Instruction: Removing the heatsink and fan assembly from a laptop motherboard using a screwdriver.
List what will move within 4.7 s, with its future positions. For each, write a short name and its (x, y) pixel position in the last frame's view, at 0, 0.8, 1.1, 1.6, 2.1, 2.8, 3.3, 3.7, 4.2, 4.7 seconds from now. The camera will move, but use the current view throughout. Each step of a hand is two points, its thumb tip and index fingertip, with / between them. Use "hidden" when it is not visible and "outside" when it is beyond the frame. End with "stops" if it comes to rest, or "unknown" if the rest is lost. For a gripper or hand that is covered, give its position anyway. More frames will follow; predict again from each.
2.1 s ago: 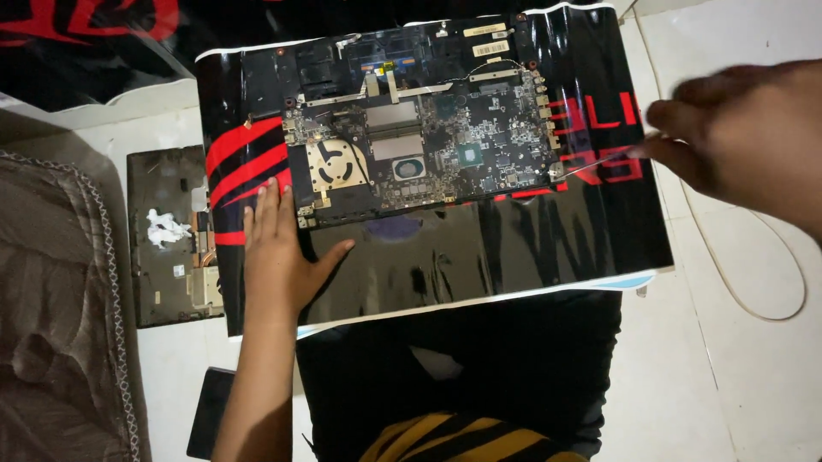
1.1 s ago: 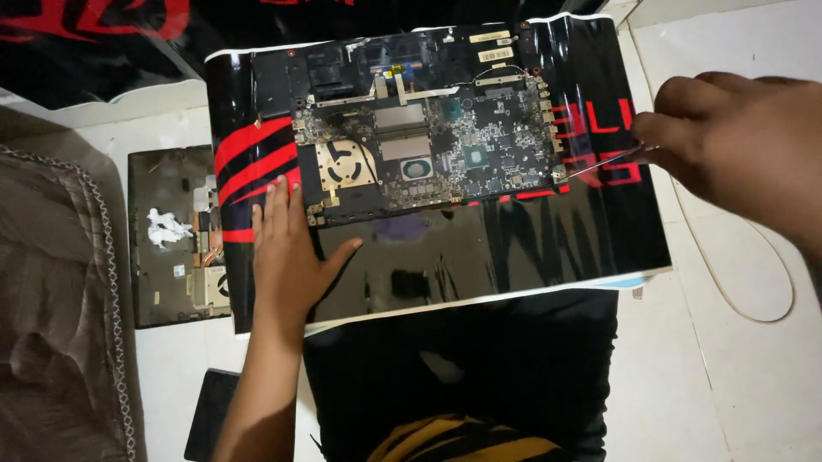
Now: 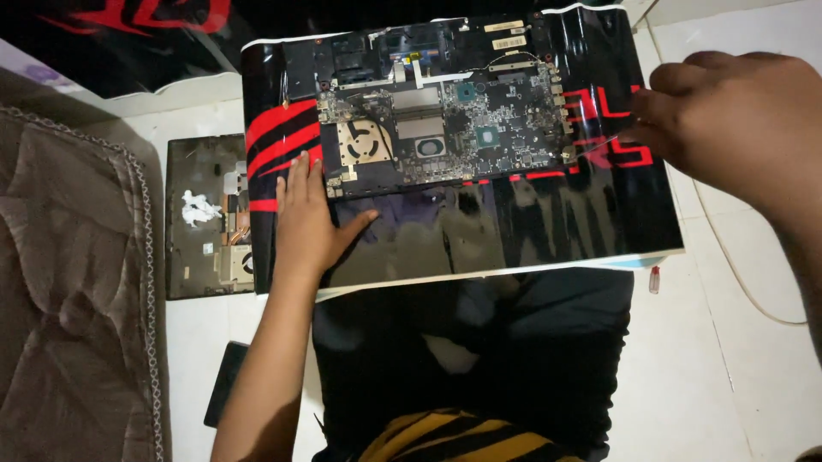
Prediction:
long red-handled screwdriver: (619, 136) (615, 143) (617, 150) (615, 141) (604, 143) (610, 153) (606, 145) (616, 153) (626, 143) (634, 130)
left hand: (377, 215)/(316, 165) (369, 214)/(311, 160) (372, 210)/(310, 160) (373, 209)/(310, 159) (374, 209)/(305, 159) (373, 208)/(305, 157) (375, 207)/(306, 159) (369, 211)/(304, 157) (366, 221)/(307, 166) (362, 208)/(299, 151)
right hand: (640, 123)/(657, 102) (631, 121)/(651, 102) (635, 117)/(656, 100) (631, 110)/(647, 101) (631, 117)/(653, 103) (635, 131)/(656, 106) (633, 128)/(653, 102) (649, 137)/(670, 120) (668, 124)/(655, 111) (644, 138)/(671, 98)

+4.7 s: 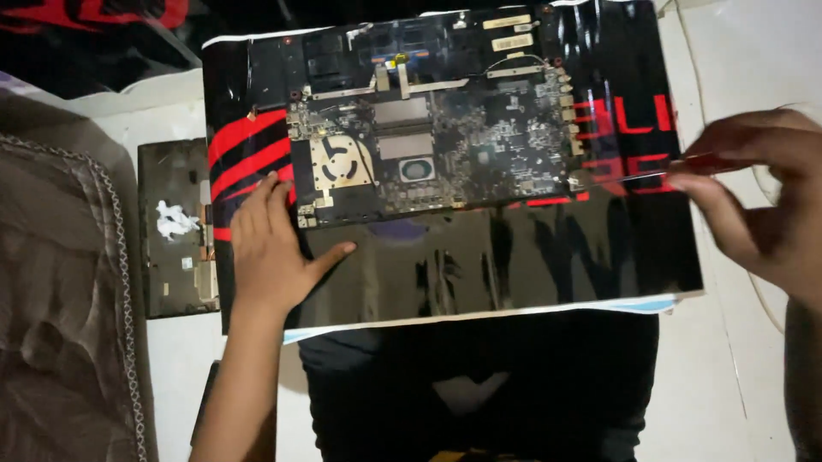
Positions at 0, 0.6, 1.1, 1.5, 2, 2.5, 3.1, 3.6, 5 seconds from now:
long red-handled screwdriver: (668, 171) (638, 185) (642, 187) (667, 154) (653, 157) (750, 154) (724, 158) (695, 148) hidden
left hand: (356, 243)/(284, 182) (358, 249)/(290, 190) (355, 248)/(285, 186) (355, 246)/(284, 184) (353, 244)/(285, 186) (367, 241)/(303, 186) (542, 304)/(519, 285) (559, 310)/(525, 290) (142, 290)/(193, 298)
right hand: (680, 179)/(718, 139) (647, 157)/(684, 138) (626, 157)/(673, 162) (666, 151)/(732, 147) (682, 146)/(739, 133) (677, 171)/(764, 144) (694, 169)/(773, 141) (667, 155)/(753, 129) unknown

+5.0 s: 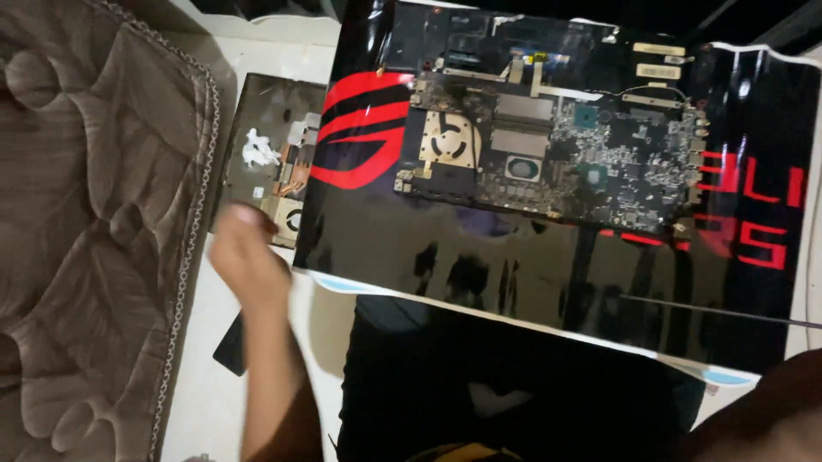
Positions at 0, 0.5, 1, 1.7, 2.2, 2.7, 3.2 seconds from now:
long red-handled screwdriver: hidden hidden (787, 339) outside (677, 280) (673, 271) (673, 271)
left hand: (242, 211)/(279, 232) (265, 179)/(260, 180) (273, 164)/(265, 167) (403, 257)/(388, 284) (529, 297)/(500, 287) (584, 304)/(583, 275) (620, 289)/(619, 225)

